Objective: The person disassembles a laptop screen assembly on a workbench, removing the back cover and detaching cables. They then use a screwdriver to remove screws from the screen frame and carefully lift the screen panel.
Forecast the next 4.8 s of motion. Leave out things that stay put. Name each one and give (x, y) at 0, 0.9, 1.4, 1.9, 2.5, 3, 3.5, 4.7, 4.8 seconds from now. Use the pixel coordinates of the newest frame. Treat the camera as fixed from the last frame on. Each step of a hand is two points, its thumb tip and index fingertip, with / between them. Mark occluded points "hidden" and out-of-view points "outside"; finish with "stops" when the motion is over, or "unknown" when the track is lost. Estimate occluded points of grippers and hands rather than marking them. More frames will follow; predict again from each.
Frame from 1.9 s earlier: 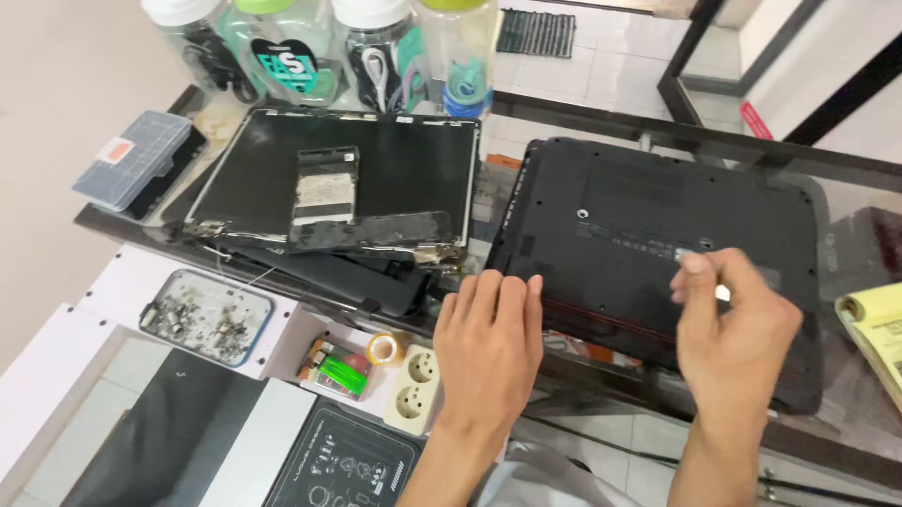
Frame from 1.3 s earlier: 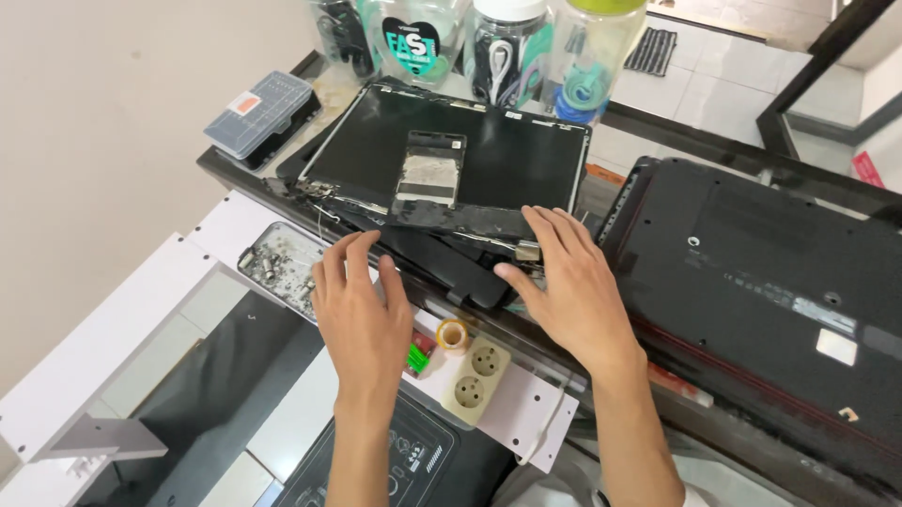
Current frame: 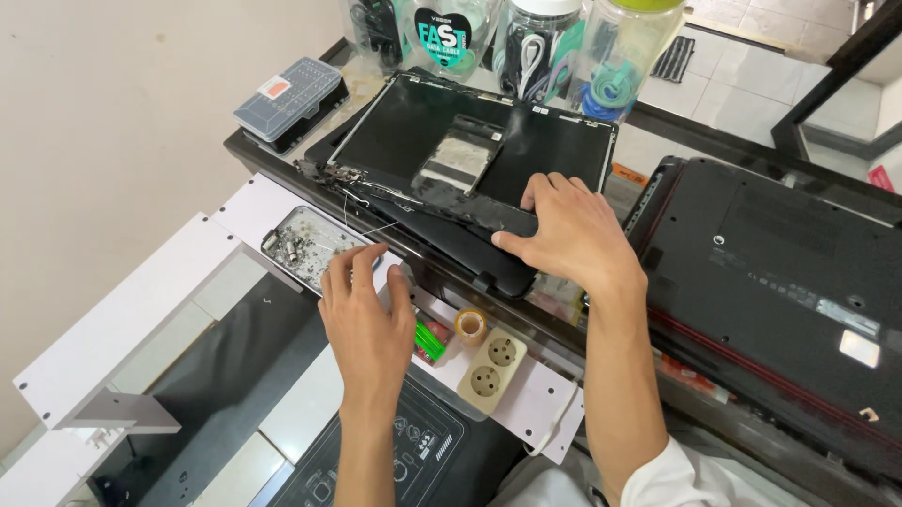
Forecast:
laptop screen assembly with hinges: (472, 152) (473, 151) (472, 159) (490, 169) (488, 165) (490, 165) (496, 166) (491, 151) (488, 150)
black Acer laptop palmrest chassis: (444, 218) (444, 218) (444, 218) (468, 236) (466, 234) (469, 234) (474, 233) stops
left hand: (395, 270)/(381, 249) (383, 271)/(370, 250) (344, 141)/(325, 132) (356, 140)/(334, 144) (355, 136)/(329, 151) (356, 135)/(327, 148) (355, 145)/(339, 153) (337, 136)/(321, 146) (328, 136)/(314, 151)
right hand: (503, 243)/(532, 210) (502, 230)/(528, 191) (543, 214)/(600, 154) (584, 257)/(583, 234) (583, 267)/(586, 237) (599, 261)/(595, 239) (601, 244)/(602, 230) (620, 234)/(621, 215) (620, 237)/(618, 219)

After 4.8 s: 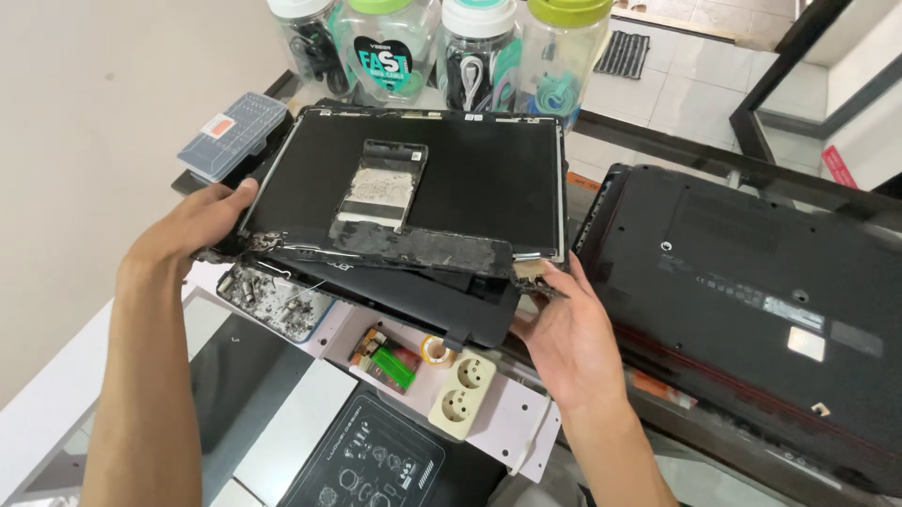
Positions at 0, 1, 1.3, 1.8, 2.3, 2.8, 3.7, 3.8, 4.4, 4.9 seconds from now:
laptop screen assembly with hinges: (411, 186) (215, 371) outside outside outside outside outside outside outside outside
black Acer laptop palmrest chassis: (406, 268) (279, 505) outside outside outside outside outside outside outside outside
black T-shaped cover panel with foil patch: (381, 199) (166, 422) outside outside outside outside outside outside outside outside
left hand: (248, 184)/(240, 198) outside outside outside outside outside outside outside outside outside
right hand: (547, 267)/(545, 248) (475, 421)/(437, 386) outside/(374, 437) outside (461, 504)/(454, 505) (464, 496)/(454, 490) (423, 487)/(409, 479) (426, 483)/(414, 475) (416, 490)/(406, 482) outside/(393, 487)

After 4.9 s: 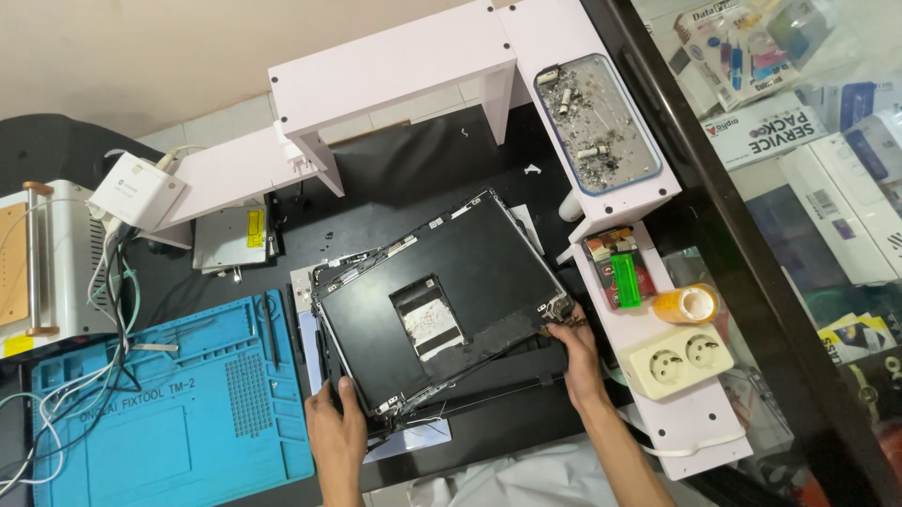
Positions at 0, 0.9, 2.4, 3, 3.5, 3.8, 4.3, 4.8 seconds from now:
left hand: (343, 380)/(325, 384) (319, 373)/(312, 375) (345, 364)/(329, 352) (334, 366)/(321, 347) (335, 365)/(324, 344) (338, 360)/(324, 342) (345, 360)/(320, 340) (347, 358)/(325, 340)
right hand: (553, 325)/(548, 297) (559, 321)/(564, 289) (557, 321)/(563, 288) (550, 369)/(566, 326) (567, 353)/(570, 343) (554, 331)/(556, 311) (550, 326)/(548, 313) (548, 321)/(549, 308)

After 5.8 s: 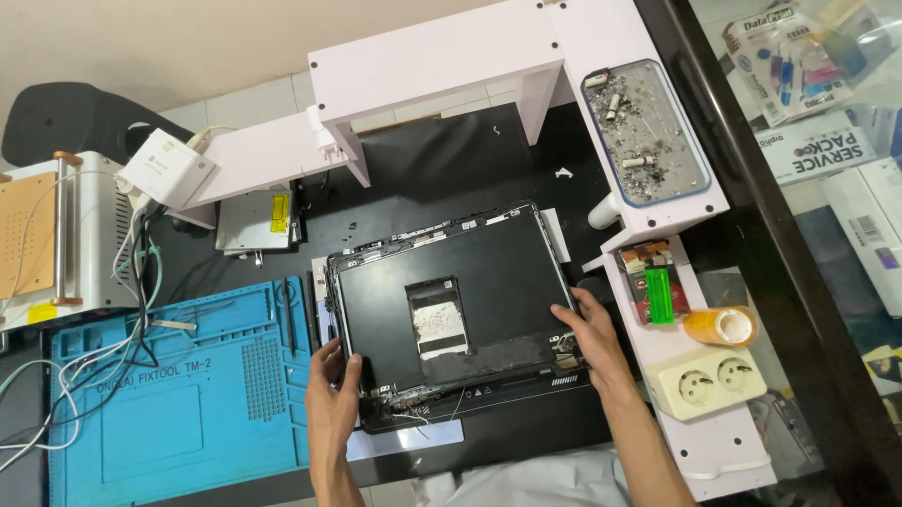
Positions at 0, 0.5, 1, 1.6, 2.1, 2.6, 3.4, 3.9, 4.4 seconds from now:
laptop screen assembly with hinges: (451, 304) (447, 304) (443, 298) (382, 285) (235, 354) (238, 381) (241, 373) (239, 373) (234, 377)
black Acer laptop palmrest chassis: (451, 321) (447, 326) (443, 319) (386, 302) (249, 358) (252, 380) (253, 373) (252, 374) (240, 404)
black T-shaped cover panel with foil patch: (440, 328) (437, 328) (434, 328) (377, 324) (251, 388) (258, 400) (257, 391) stops
left hand: (357, 356)/(335, 342) (347, 352)/(333, 347) (341, 356)/(330, 350) (288, 388)/(279, 379) (227, 485)/(239, 480) (253, 480)/(259, 476) (270, 479)/(264, 481) (277, 476)/(251, 499) outside
right hand: (555, 308)/(556, 294) (556, 306)/(557, 294) (558, 302)/(560, 285) (497, 258)/(496, 237) (285, 254)/(280, 235) (254, 278)/(247, 263) (254, 274)/(246, 256) (256, 272)/(236, 259) (252, 266)/(231, 263)

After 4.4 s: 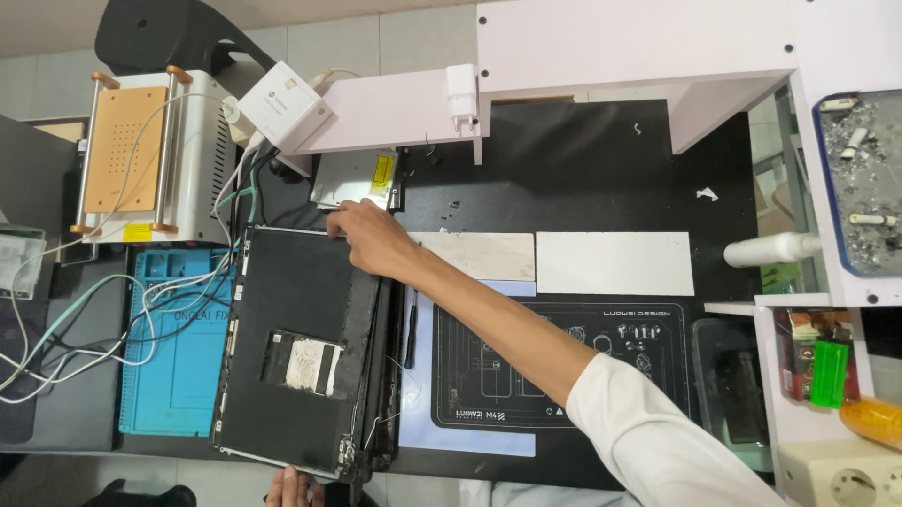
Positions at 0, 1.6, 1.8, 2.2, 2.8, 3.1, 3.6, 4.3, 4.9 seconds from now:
laptop screen assembly with hinges: (299, 346) (417, 370) (521, 367) (591, 354) (592, 345) (597, 347) (589, 347) (599, 342) (621, 343)
black T-shaped cover panel with foil patch: (311, 365) (413, 389) (488, 381) (538, 354) (542, 346) (544, 345) (536, 347) (539, 344) (542, 335)
left hand: (279, 492)/(281, 486) (317, 451)/(315, 435) (372, 404)/(366, 389) (433, 375)/(426, 354) (462, 374)/(450, 351) (462, 371)/(449, 347) (460, 381)/(442, 358) (465, 393)/(451, 371) (504, 388)/(489, 361)
right hand: (356, 244)/(337, 237) (549, 313)/(537, 291) (635, 360)/(626, 337) (681, 388)/(679, 365) (690, 384)/(689, 362) (692, 386)/(690, 362) (676, 385)/(681, 359) (667, 383)/(686, 353) (603, 407)/(612, 361)

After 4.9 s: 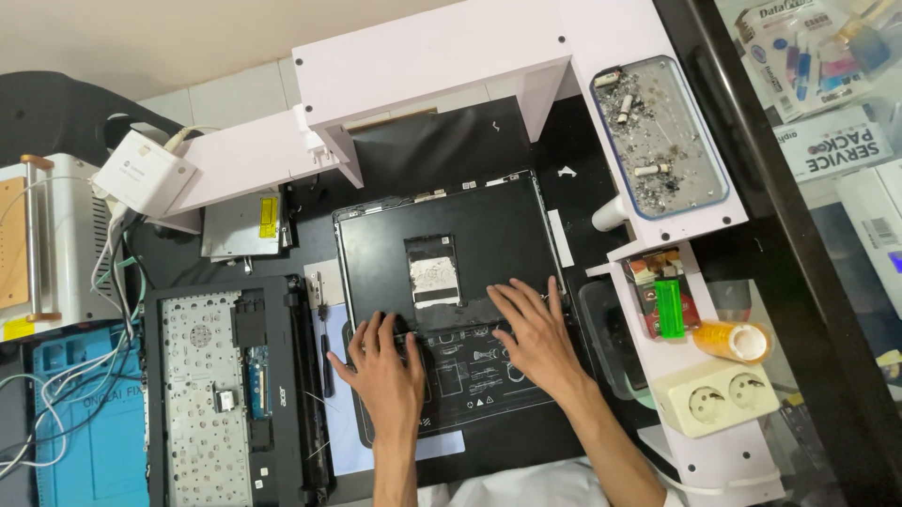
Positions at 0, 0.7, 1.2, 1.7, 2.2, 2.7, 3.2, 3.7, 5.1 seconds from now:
black T-shaped cover panel with foil patch: (434, 282) (437, 305) (435, 290) (411, 200) (444, 141) (446, 149) (443, 153) (459, 148) (459, 148)
left hand: (408, 337)/(390, 317) (421, 327)/(409, 314) (377, 334)/(397, 320) (387, 263)/(374, 239) (464, 180)/(468, 154) (471, 194)/(470, 170) (473, 193)/(465, 174) (432, 227)/(434, 214) (546, 188)/(552, 168)
right hand: (499, 331)/(497, 289) (506, 336)/(497, 310) (513, 306)/(508, 295) (510, 283)/(514, 258) (514, 316)/(522, 279) (539, 318)/(564, 270) (545, 332)/(559, 280) (550, 325)/(570, 290) (547, 338)/(563, 314)

